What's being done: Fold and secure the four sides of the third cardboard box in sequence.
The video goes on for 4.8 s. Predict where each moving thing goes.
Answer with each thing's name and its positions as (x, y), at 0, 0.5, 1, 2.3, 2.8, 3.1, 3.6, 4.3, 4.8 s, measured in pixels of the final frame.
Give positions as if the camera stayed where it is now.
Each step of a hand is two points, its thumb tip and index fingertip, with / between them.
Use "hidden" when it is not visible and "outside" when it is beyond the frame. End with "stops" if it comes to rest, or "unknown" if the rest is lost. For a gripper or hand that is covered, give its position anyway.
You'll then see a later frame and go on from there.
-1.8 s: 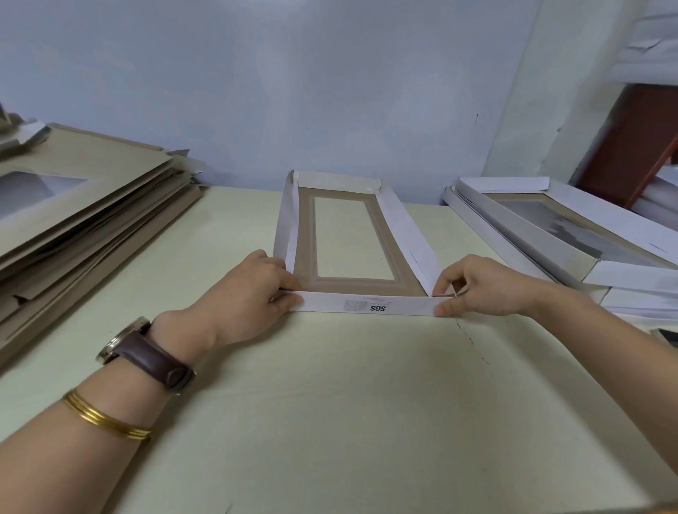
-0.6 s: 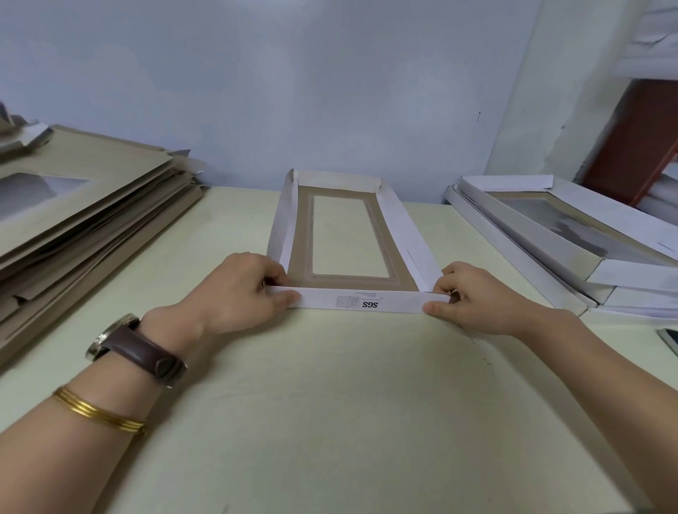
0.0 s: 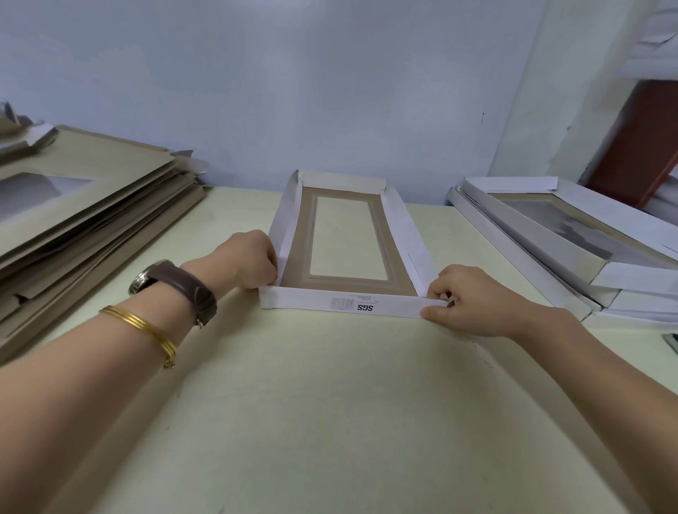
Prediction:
left hand: (262, 272)/(274, 279) (281, 277)/(272, 269) (284, 274)/(274, 267) (259, 278)/(266, 279) (264, 290)/(272, 285) (263, 278)/(270, 279) (292, 318)/(274, 305) (293, 296)/(281, 308) (293, 296)/(270, 306)
right hand: (425, 306)/(448, 309) (424, 305)/(427, 309) (424, 306)/(427, 307) (424, 305)/(425, 309) (422, 305)/(422, 311) (422, 305)/(425, 309) (427, 308)/(434, 312) (421, 302)/(423, 317) (421, 294)/(432, 312)

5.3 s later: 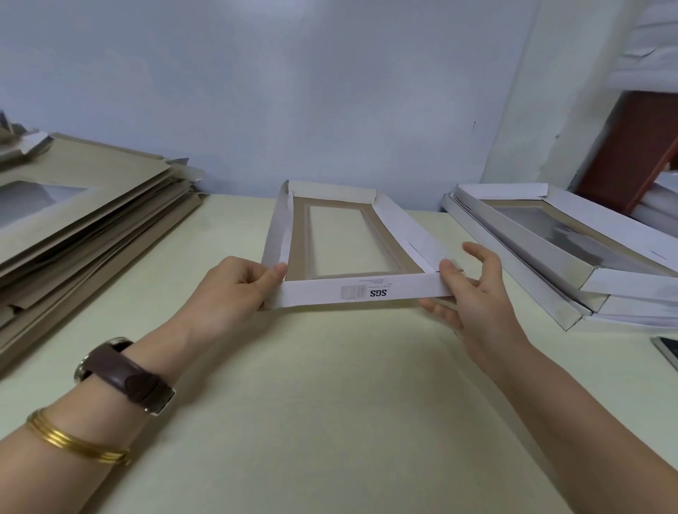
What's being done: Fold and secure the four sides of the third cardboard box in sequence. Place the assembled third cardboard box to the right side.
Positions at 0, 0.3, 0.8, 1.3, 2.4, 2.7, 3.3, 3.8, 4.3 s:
white assembled cardboard box with window: (347, 244) (347, 248) (349, 241) (350, 247) hidden hidden hidden hidden (562, 219)
left hand: (289, 261)/(261, 304) (300, 277)/(287, 312) (288, 264)/(298, 277) (296, 284)/(299, 268) unknown
right hand: (442, 262)/(453, 248) (443, 274)/(430, 281) (456, 286)/(443, 274) (452, 278)/(445, 284) unknown

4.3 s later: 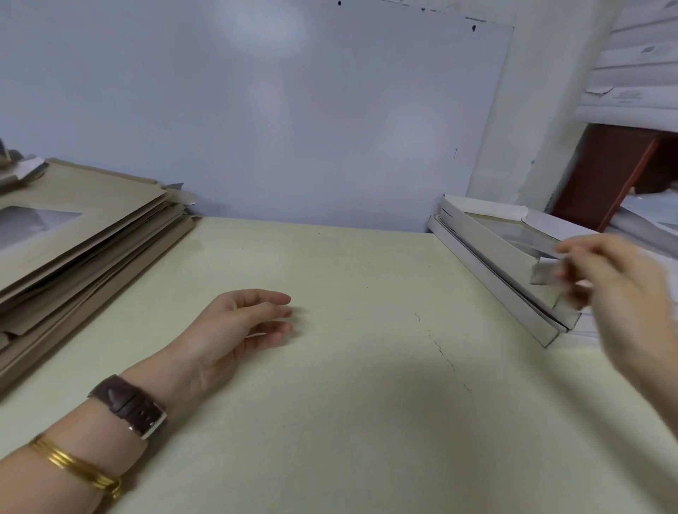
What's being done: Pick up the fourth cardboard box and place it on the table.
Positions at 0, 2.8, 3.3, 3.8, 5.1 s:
flat brown cardboard box blank with window: (19, 225) hidden (7, 235) (27, 232) hidden

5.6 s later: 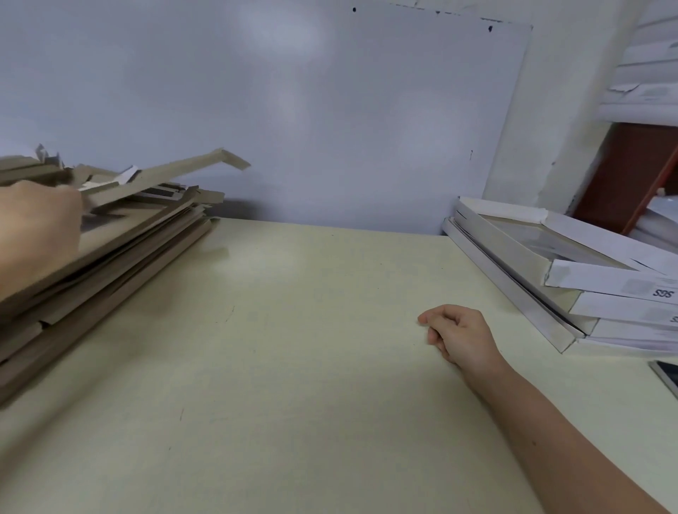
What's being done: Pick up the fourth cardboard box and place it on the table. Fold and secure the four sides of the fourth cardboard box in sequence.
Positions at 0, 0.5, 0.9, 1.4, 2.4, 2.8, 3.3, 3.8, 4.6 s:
flat brown cardboard box blank with window: hidden hidden (215, 222) (323, 268) (336, 291) (340, 296) (332, 299) (331, 299) (332, 293)

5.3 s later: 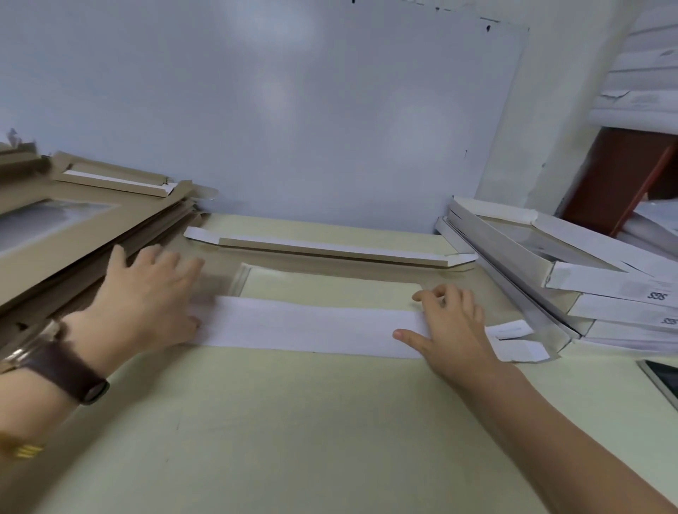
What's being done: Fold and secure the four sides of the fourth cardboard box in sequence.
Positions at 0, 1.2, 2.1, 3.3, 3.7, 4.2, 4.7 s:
left hand: (198, 318)/(196, 269) (263, 326)/(267, 296) (211, 322)/(204, 290) (202, 315)/(167, 288) (193, 313)/(142, 290) (193, 307)/(186, 286) (200, 311)/(195, 267)
right hand: (395, 325)/(413, 292) (361, 346)/(375, 311) (472, 335)/(480, 331) (470, 337)/(503, 324) (471, 336)/(505, 326) (473, 335)/(494, 327) (439, 331)/(434, 295)

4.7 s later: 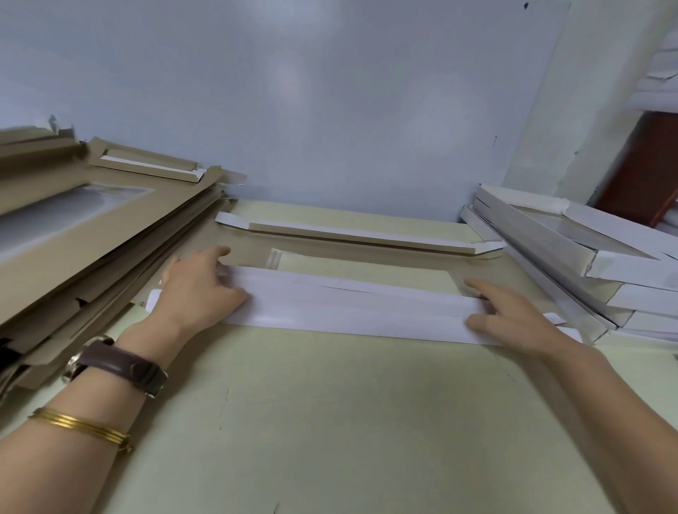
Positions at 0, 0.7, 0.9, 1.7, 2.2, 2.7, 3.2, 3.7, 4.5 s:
left hand: (240, 292)/(231, 250) (313, 371)/(329, 315) (353, 385)/(366, 309) (270, 356)/(274, 298) (250, 362)/(269, 312) (257, 406)/(277, 318) (263, 358)/(271, 343) (264, 313)/(269, 308) (263, 326)/(268, 310)
right hand: (470, 318)/(464, 283) (416, 377)/(407, 327) (352, 382)/(351, 307) (469, 379)/(460, 321) (509, 389)/(501, 322) (504, 405)/(486, 331) (488, 388)/(483, 365) (484, 340)/(477, 333) (477, 345)/(475, 334)

